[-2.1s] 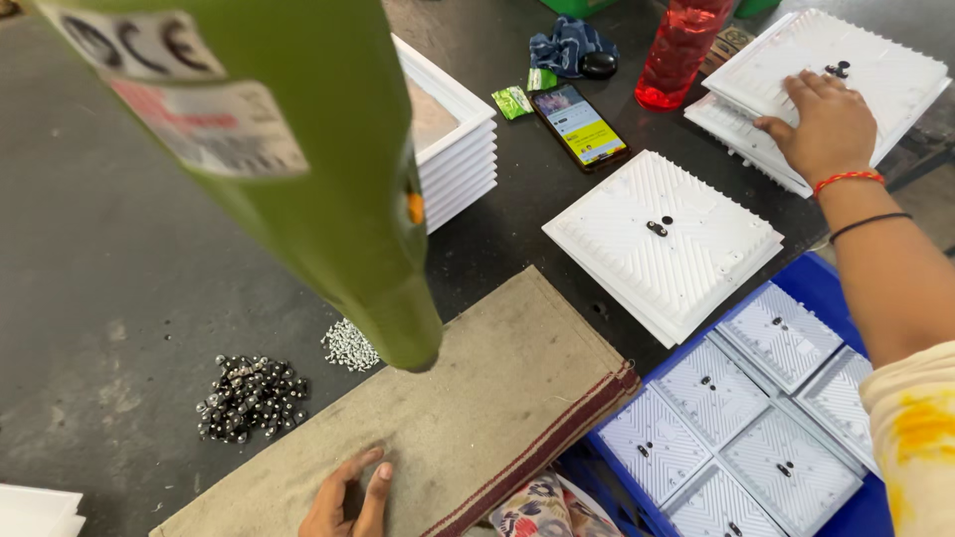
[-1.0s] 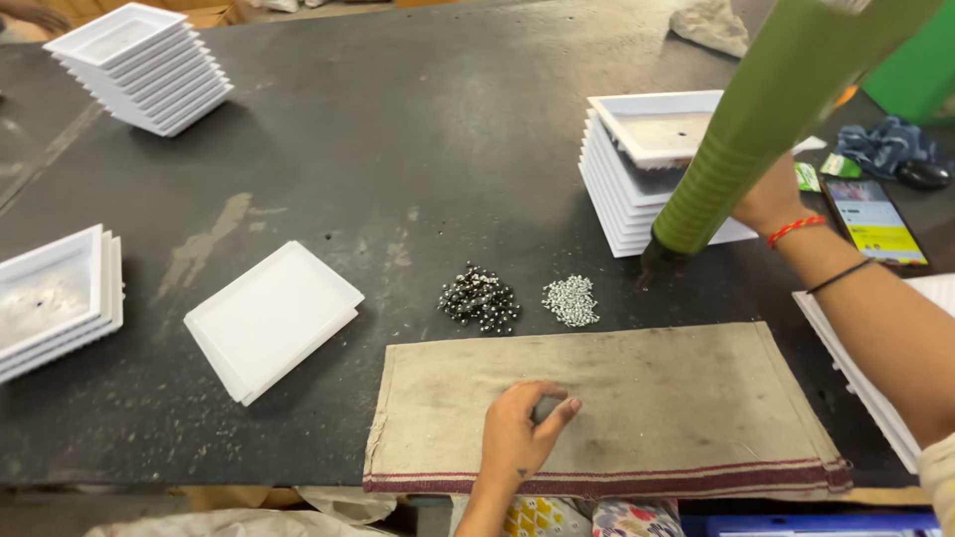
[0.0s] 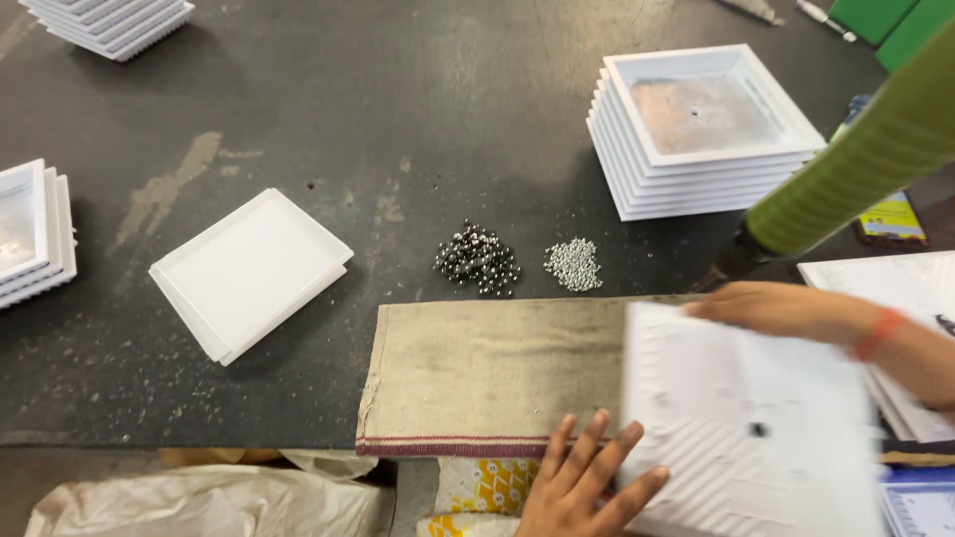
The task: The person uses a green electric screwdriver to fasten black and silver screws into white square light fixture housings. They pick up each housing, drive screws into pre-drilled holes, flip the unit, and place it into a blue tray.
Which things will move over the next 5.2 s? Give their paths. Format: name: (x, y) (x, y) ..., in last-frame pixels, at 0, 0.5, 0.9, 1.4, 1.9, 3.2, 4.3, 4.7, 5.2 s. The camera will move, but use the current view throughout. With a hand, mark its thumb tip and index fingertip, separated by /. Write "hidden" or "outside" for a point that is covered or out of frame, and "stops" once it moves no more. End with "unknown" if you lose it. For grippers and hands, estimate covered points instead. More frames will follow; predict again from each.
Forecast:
green electric screwdriver: (880, 149) (880, 149) (880, 149) (880, 149) (880, 149) (880, 149) (880, 149) (847, 237) (721, 206)
white square light housing: (751, 425) (558, 401) (559, 411) (556, 403) (550, 387) (551, 389) (559, 383) stops
left hand: (647, 506)/(661, 463) (511, 503)/(511, 442) (500, 472)/(506, 444) (517, 480)/(503, 433) (538, 415)/(510, 365) (521, 394)/(509, 372) (434, 258)/(425, 257) (445, 270)/(437, 265) (442, 270)/(434, 256)
right hand: (698, 314)/(680, 314) (506, 340)/(519, 316) (510, 376)/(515, 322) (506, 373)/(510, 315) (542, 380)/(543, 345) (603, 343)/(605, 332) (729, 296)/(708, 294) (823, 215)/(800, 175) (606, 253)/(621, 230)

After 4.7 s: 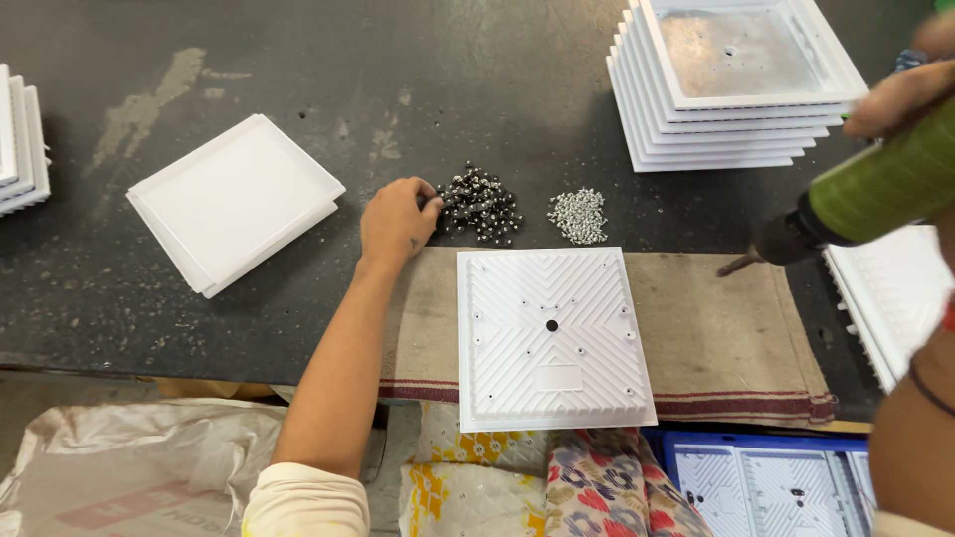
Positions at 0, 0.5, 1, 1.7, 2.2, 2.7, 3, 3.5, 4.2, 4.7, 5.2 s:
green electric screwdriver: (888, 179) (728, 117) (674, 143) (671, 137) (676, 137) (780, 125) (808, 122) (778, 143) (747, 144) (742, 146) (742, 151)
small black clamp with screws: hidden hidden hidden hidden hidden (417, 176) (544, 271) (549, 286) stops
left hand: (437, 202)/(429, 197) (433, 201)/(425, 186) (430, 195)/(415, 186) (421, 193)/(421, 179) (422, 189)/(421, 170) (419, 172)/(415, 162) (543, 277)/(546, 264) (554, 290)/(550, 281) (548, 294)/(547, 284) (546, 295)/(546, 285) (541, 302)/(547, 291)
right hand: (877, 144)/(855, 96) (619, 181)/(639, 154) (577, 211)/(600, 186) (576, 205)/(598, 179) (570, 211)/(591, 190) (627, 206)/(653, 178) (651, 200)/(672, 180) (624, 208)/(646, 192) (609, 205)/(631, 191) stops

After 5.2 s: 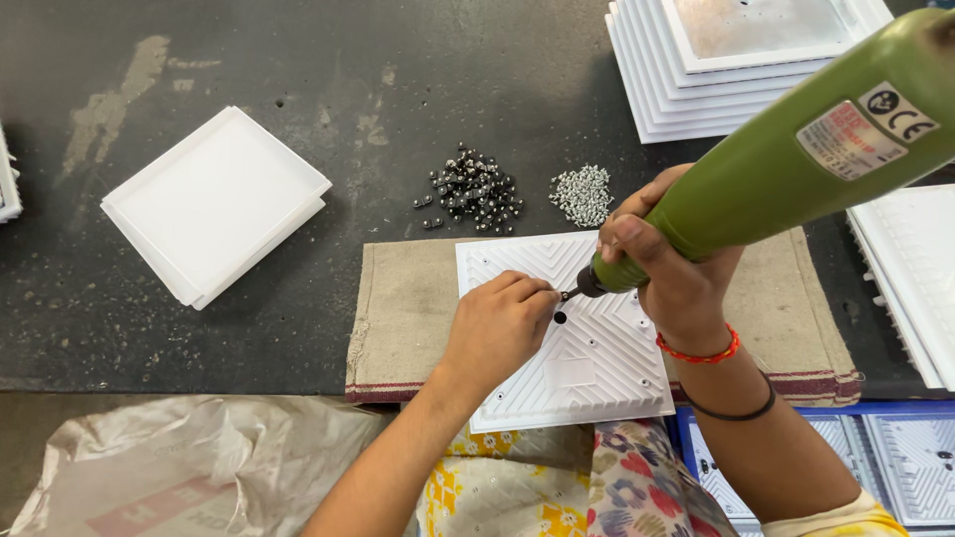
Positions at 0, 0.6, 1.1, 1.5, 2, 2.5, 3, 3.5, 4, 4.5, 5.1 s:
green electric screwdriver: (791, 161) (768, 146) (752, 157) (770, 137) (745, 152) (743, 161) (734, 166) (736, 155) (770, 155) (824, 101) outside
white square light housing: (563, 331) (563, 331) (563, 331) (563, 331) (563, 331) (563, 331) (563, 331) (563, 331) (558, 324) (571, 313) (580, 299)
small black clamp with screws: (563, 297) (563, 297) (563, 297) (556, 293) (556, 293) (556, 293) (556, 293) (556, 293) (556, 293) (548, 259) hidden
left hand: (549, 311)/(555, 299) (543, 308)/(552, 299) (546, 309)/(552, 299) (522, 300)/(536, 288) (518, 302)/(538, 295) (555, 320)/(542, 292) (558, 321)/(541, 292) (561, 323)/(532, 267) (540, 415)/(550, 331) (517, 373)/(549, 293) (470, 284)/(492, 239)
right hand: (624, 221)/(650, 196) (612, 216)/(636, 196) (599, 224)/(624, 203) (616, 204)/(639, 187) (596, 212)/(623, 192) (612, 205)/(637, 187) (601, 214)/(625, 193) (596, 217)/(624, 196) (677, 171)/(697, 162) (734, 115)/(747, 114) outside

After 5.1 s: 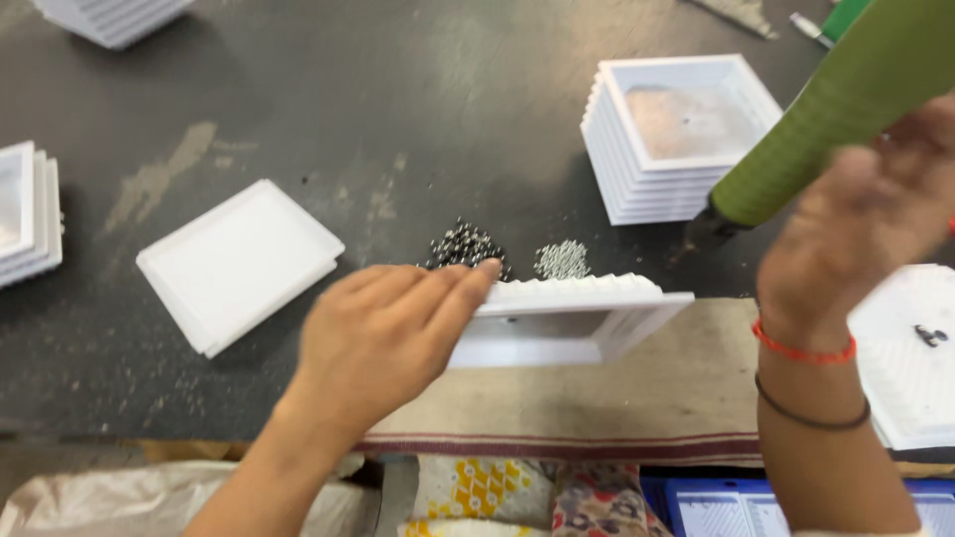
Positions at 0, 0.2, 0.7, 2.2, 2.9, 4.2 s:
white square light housing: (545, 318) (522, 358) (522, 383) (525, 347) stops
white square diffuser sheet: (239, 265) (239, 265) (239, 265) (574, 397) (559, 361) (531, 357)
left hand: (460, 308)/(479, 273) (493, 291)/(447, 276) (487, 287)/(478, 283) (584, 495)/(579, 485) (399, 365)/(414, 357) (466, 352)/(434, 316)
right hand: (836, 155)/(883, 119) (803, 255)/(791, 246) (659, 315)/(663, 313) (620, 341)/(622, 320) (512, 386)/(503, 326) (483, 380)/(473, 322)

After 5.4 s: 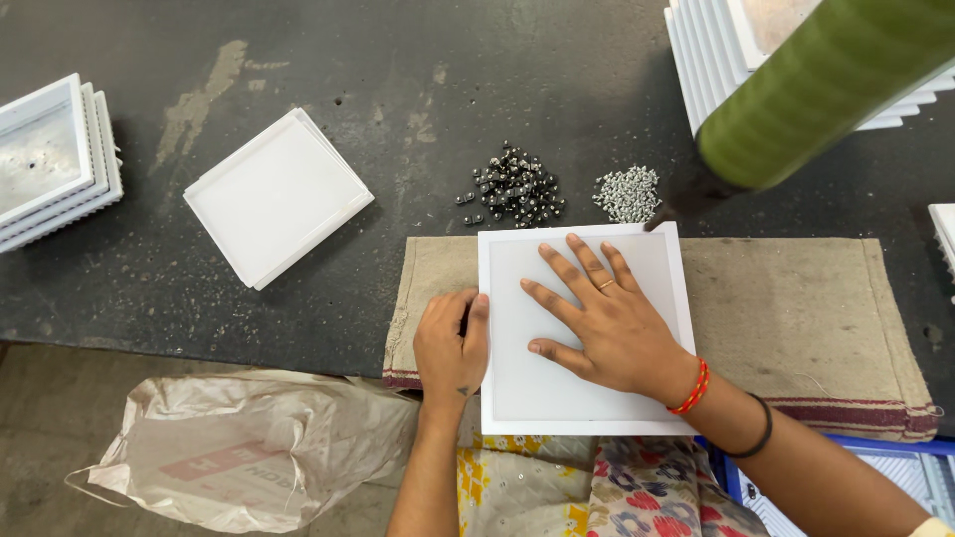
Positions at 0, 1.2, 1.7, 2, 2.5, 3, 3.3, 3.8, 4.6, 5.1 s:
white square light housing: (585, 331) (694, 418) (622, 313) (515, 366) (575, 330) (654, 287) (635, 304) (617, 307) (603, 292) (600, 297)
white square diffuser sheet: (585, 331) hidden (642, 316) hidden hidden hidden hidden hidden hidden hidden
small black clamp with screws: hidden hidden hidden hidden (565, 311) (591, 302) (588, 305) (582, 300) stops
small silver screw: hidden hidden hidden hidden hidden hidden (662, 204) (763, 208) (641, 357) hidden
left hand: (483, 299)/(481, 297) (527, 497)/(637, 432) (563, 350)/(548, 286) (555, 355)/(536, 309) (549, 395)/(542, 333) (565, 382)/(556, 323) (566, 396)/(561, 336) (565, 393)/(559, 330) (570, 381)/(555, 321) (572, 376)/(559, 313)
right hand: (529, 349)/(524, 284) (699, 398)/(668, 323) (709, 270)/(702, 257) (696, 236)/(696, 229) (716, 206)/(709, 197) (668, 211)/(672, 202) (665, 207)/(670, 194) (793, 215)/(784, 204) (675, 391)/(653, 366) (688, 386)/(659, 365)

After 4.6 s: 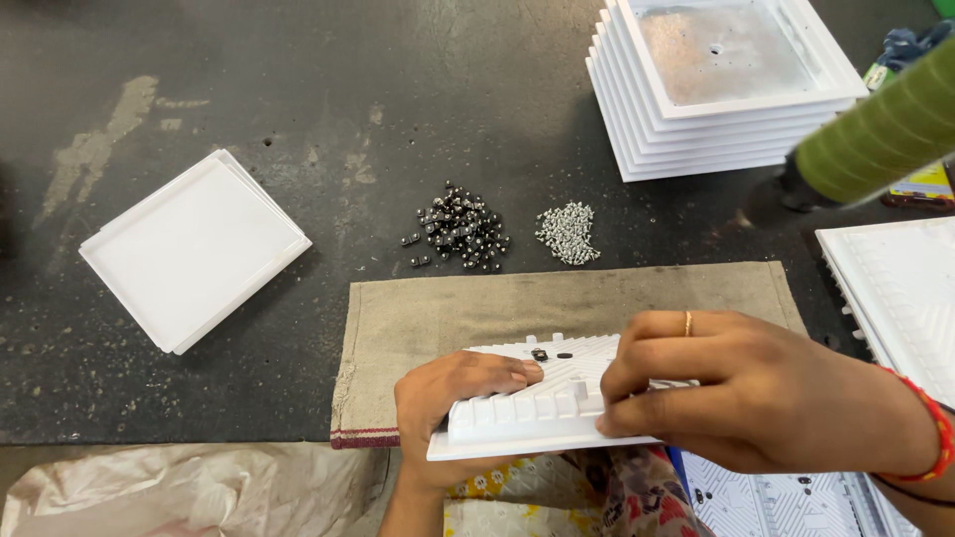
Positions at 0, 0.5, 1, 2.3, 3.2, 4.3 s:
green electric screwdriver: (888, 134) (888, 134) (888, 134) (921, 281) (912, 265) (942, 147)
white square light housing: (582, 400) (575, 396) (569, 396) (583, 349) (585, 345) (569, 435)
small black clamp with screws: (539, 355) (537, 354) (540, 349) hidden hidden (518, 403)
small silver screw: (603, 421) hidden hidden (618, 346) (613, 346) (662, 494)
left hand: (533, 443)/(513, 382) (533, 436)/(515, 373) (534, 437)/(515, 379) (542, 376)/(520, 326) (548, 374)/(521, 323) (558, 502)/(550, 484)
right hand: (637, 453)/(615, 430) (646, 443)/(619, 426) (629, 434)/(627, 429) outside/(930, 238) (838, 272)/(872, 200) (907, 197)/(889, 181)

